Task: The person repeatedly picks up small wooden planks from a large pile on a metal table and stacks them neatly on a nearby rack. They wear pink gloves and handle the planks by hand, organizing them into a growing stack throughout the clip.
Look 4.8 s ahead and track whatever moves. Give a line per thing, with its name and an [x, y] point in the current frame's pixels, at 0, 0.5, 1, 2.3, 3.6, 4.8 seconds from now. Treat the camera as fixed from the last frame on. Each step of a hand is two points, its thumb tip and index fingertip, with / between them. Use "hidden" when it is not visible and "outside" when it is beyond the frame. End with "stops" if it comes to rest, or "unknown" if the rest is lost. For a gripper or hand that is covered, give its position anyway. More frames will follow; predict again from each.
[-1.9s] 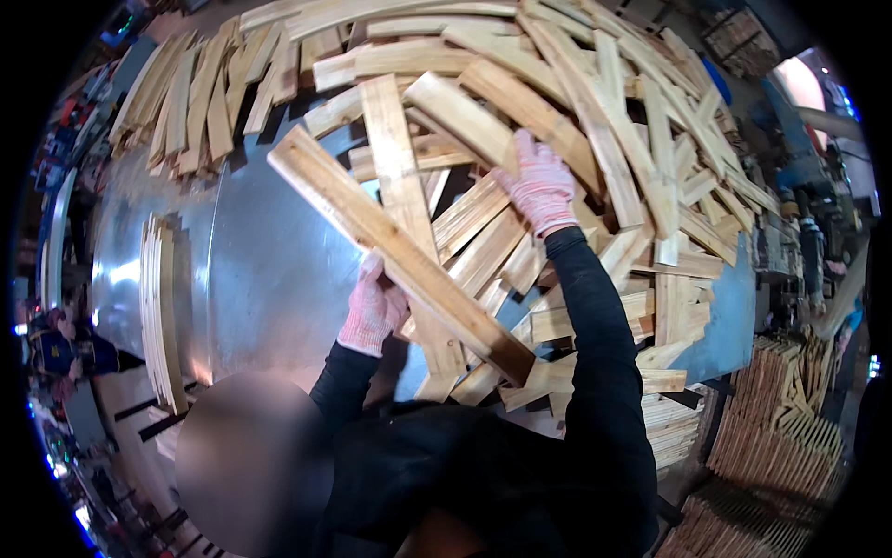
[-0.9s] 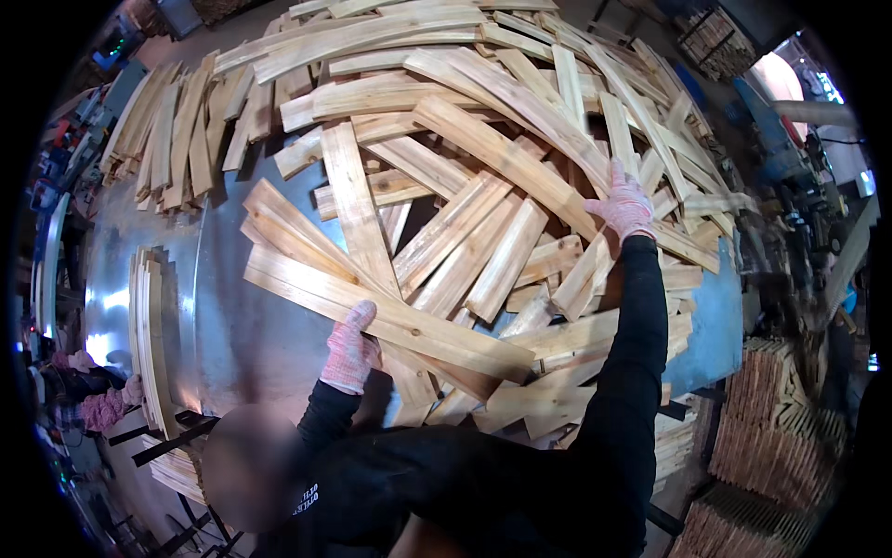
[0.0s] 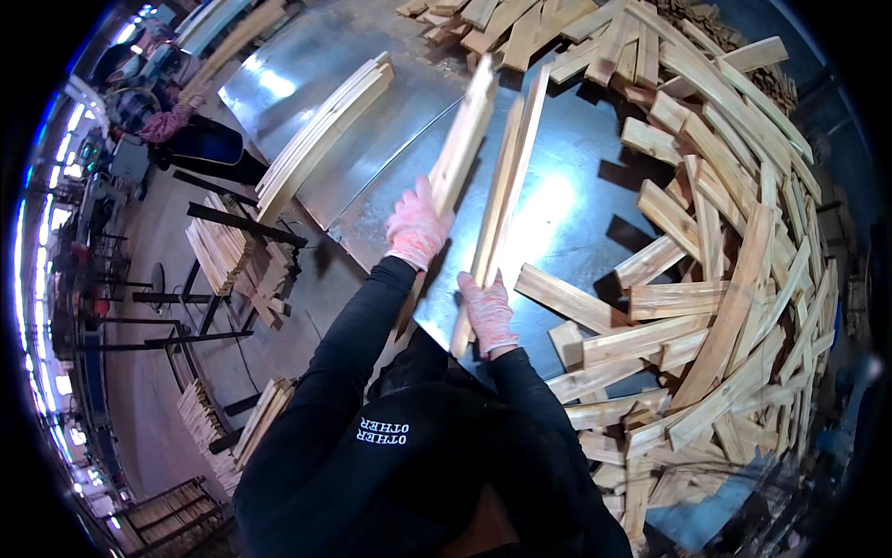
bunch of wooden planks: [449, 181] [421, 200] [420, 201] [343, 161] [339, 137] [339, 137]
pale wooden plank: [440, 179] [413, 195] [413, 197] [336, 158] [324, 137] hidden
curved wooden plank: [495, 216] [456, 212] [429, 200] [355, 157] [346, 140] hidden
yellowish wooden plank: [513, 195] [489, 224] [488, 232] [365, 154] [245, 153] hidden
left hand: [452, 225]/[424, 187] [425, 215]/[400, 178] [407, 244]/[386, 197] [302, 153]/[300, 159] [255, 219]/[259, 202] [205, 236]/[213, 222]
right hand: [464, 275]/[491, 266] [419, 268]/[443, 266] [457, 290]/[505, 263] [323, 190]/[365, 181] [358, 172]/[364, 175] [392, 219]/[408, 201]

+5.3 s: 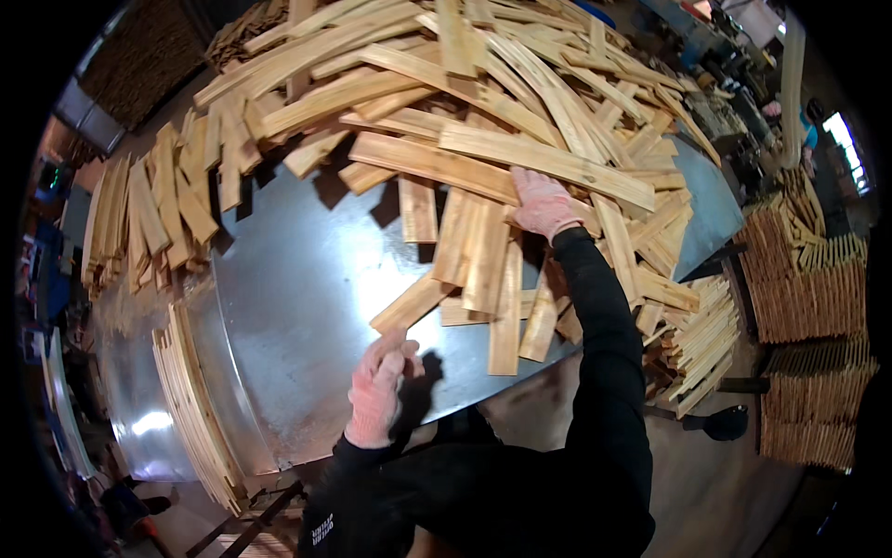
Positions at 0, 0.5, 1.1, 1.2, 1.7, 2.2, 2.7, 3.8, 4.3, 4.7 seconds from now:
tan wooden plank: [467, 174] [447, 257] [462, 249] [465, 255] [445, 291] [456, 285] [432, 333] [303, 359] [280, 376] [228, 396]
pale knotted wooden plank: [551, 160] [556, 171] [485, 277] [485, 297] [466, 325] [482, 307] [435, 344] [293, 364] [274, 386] [219, 405]
pale wooden plank: hidden hidden [529, 220] [493, 271] [462, 316] [471, 301] [417, 361] [292, 364] [277, 391] [220, 405]
light brown wooden plank: [641, 282] [641, 282] [641, 282] [641, 282] [637, 276] [519, 293] [416, 370] [281, 361] [276, 398] [221, 405]
brown-streaked wooden plank: hidden [641, 178] [641, 178] [641, 178] [641, 178] [641, 178] [624, 179] [332, 339] [268, 376] [243, 423]
left hand: [394, 349]/[401, 329] [478, 275]/[476, 269] [490, 275]/[493, 271] [493, 277]/[490, 271] [480, 303]/[465, 294] [480, 302]/[477, 288] [378, 364]/[375, 333] [315, 402]/[278, 390] [281, 415]/[279, 401] [208, 446]/[198, 447]
right hand: [513, 209]/[518, 170] [544, 183]/[556, 159] [555, 274]/[572, 242] [546, 310]/[550, 269] [627, 287]/[622, 252] [514, 281]/[512, 231] [611, 195]/[607, 161] [355, 339]/[352, 329] [281, 362]/[281, 352] [248, 394]/[252, 386]

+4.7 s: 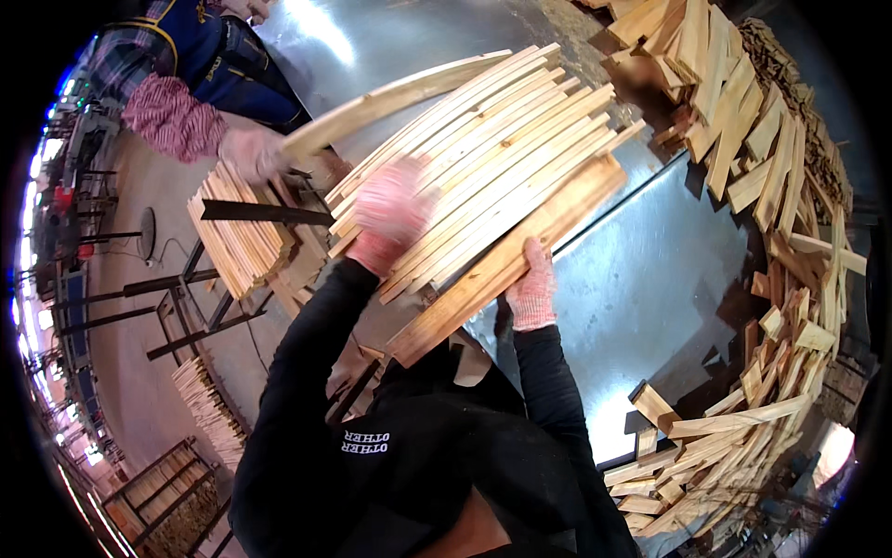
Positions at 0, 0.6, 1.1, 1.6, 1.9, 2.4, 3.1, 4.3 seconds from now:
brown-streaked wooden plank: [509, 262] [514, 163] [203, 331] [220, 265] hidden hidden hidden hidden
knotted wooden plank: hidden hidden hidden hidden hidden [679, 303] [656, 313] [781, 387]
tan wooden plank: hidden hidden hidden hidden hidden [645, 333] [622, 311] [765, 420]
left hand: [432, 192]/[417, 169] [416, 287]/[408, 252] [212, 345]/[207, 347] [228, 279]/[228, 281] [218, 264]/[219, 259] [450, 325]/[463, 311] [596, 368]/[599, 364] [616, 350]/[618, 344]
right hand: [533, 241]/[533, 233] [549, 188]/[546, 161] [549, 182]/[554, 169] [552, 153]/[548, 124] [516, 166]/[535, 139] [644, 366]/[679, 345] [646, 360]/[654, 344] [600, 383]/[609, 373]

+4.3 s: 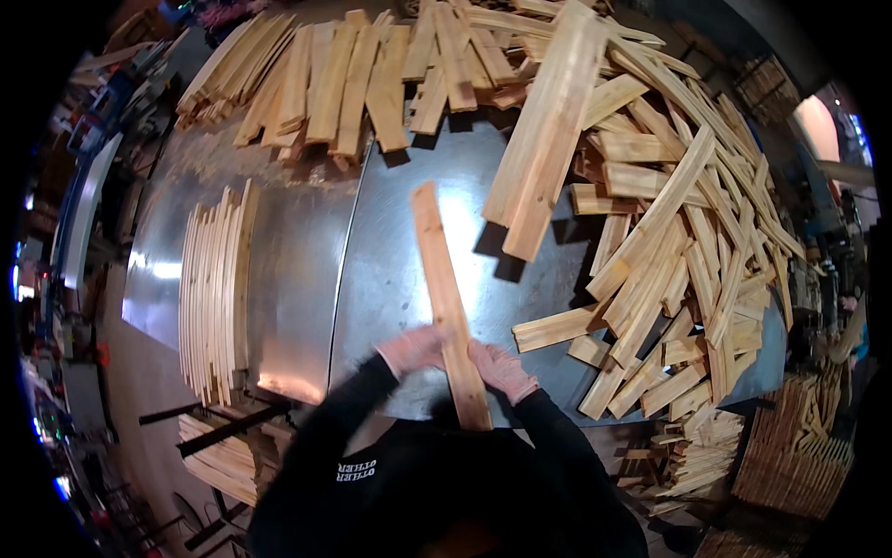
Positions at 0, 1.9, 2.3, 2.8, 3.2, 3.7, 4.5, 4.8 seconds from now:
bunch of reddish wooden planks: [449, 304] [462, 323] [462, 331] [464, 331] [451, 337] [326, 309] [356, 309] [321, 330]
pair of curved wooden planks: hidden [708, 190] [695, 177] [645, 216] [609, 174] [471, 216] [377, 300] [346, 298]
left hand: [441, 327]/[447, 319] [452, 342]/[470, 340] [473, 351]/[475, 346] [475, 349]/[478, 347] [467, 353]/[468, 347] [347, 336]/[318, 338] [386, 361]/[343, 329] [306, 364]/[320, 346]
right hand: [475, 356]/[484, 341] [480, 355]/[480, 333] [684, 206]/[715, 175] [662, 231]/[657, 186] [640, 183]/[619, 144] [436, 194]/[431, 183] [407, 314]/[408, 313] [354, 319]/[360, 312]

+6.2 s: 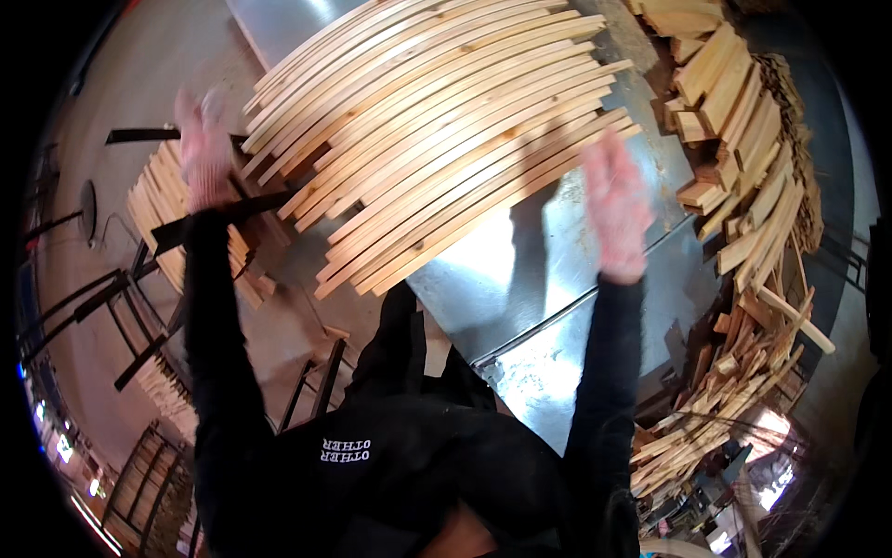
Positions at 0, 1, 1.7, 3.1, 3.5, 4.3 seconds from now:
small bunch of wooden planks: hidden [515, 337] [504, 258] [535, 270] [525, 224] [567, 281]
curved wooden plank: hidden hidden [370, 210] [452, 172] [225, 433] hidden
left hand: [220, 96]/[211, 88] [420, 339]/[399, 277] [225, 312]/[238, 295] [330, 259]/[315, 237] outside/[145, 540] [517, 394]/[464, 334]
right hand: [586, 151]/[607, 141] [583, 348]/[549, 280] [568, 237]/[552, 215] [542, 265]/[516, 249] [544, 217]/[524, 192] [504, 341]/[534, 265]

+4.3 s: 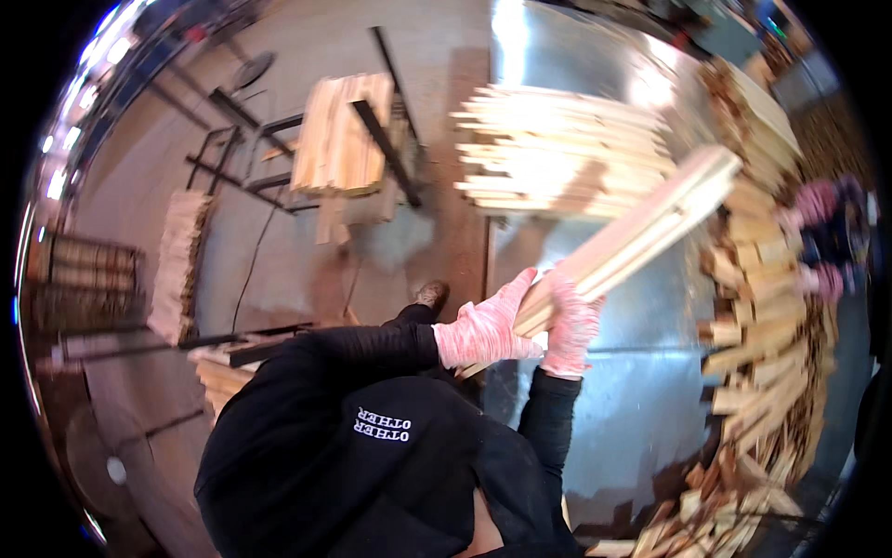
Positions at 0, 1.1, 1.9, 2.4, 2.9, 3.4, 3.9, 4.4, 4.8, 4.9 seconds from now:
small bunch of wooden planks: [610, 254] [306, 150] hidden hidden hidden hidden hidden hidden hidden hidden
pale knotted wooden plank: hidden hidden outside outside outside outside outside [583, 393] [574, 384] [574, 384]
bunch of curved wooden planks: hidden hidden outside outside outside outside outside [581, 500] [580, 468] [576, 452]
left hand: [534, 346]/[525, 269] [297, 166]/[292, 171] [502, 474]/[514, 468] outside outside outside outside [560, 394]/[572, 364] [560, 460]/[553, 451] [558, 467]/[553, 452]
right hand: [554, 276]/[589, 256] [573, 227]/[598, 234] outside outside outside outside outside [556, 511]/[553, 490] [538, 498]/[564, 489] [575, 495]/[600, 495]

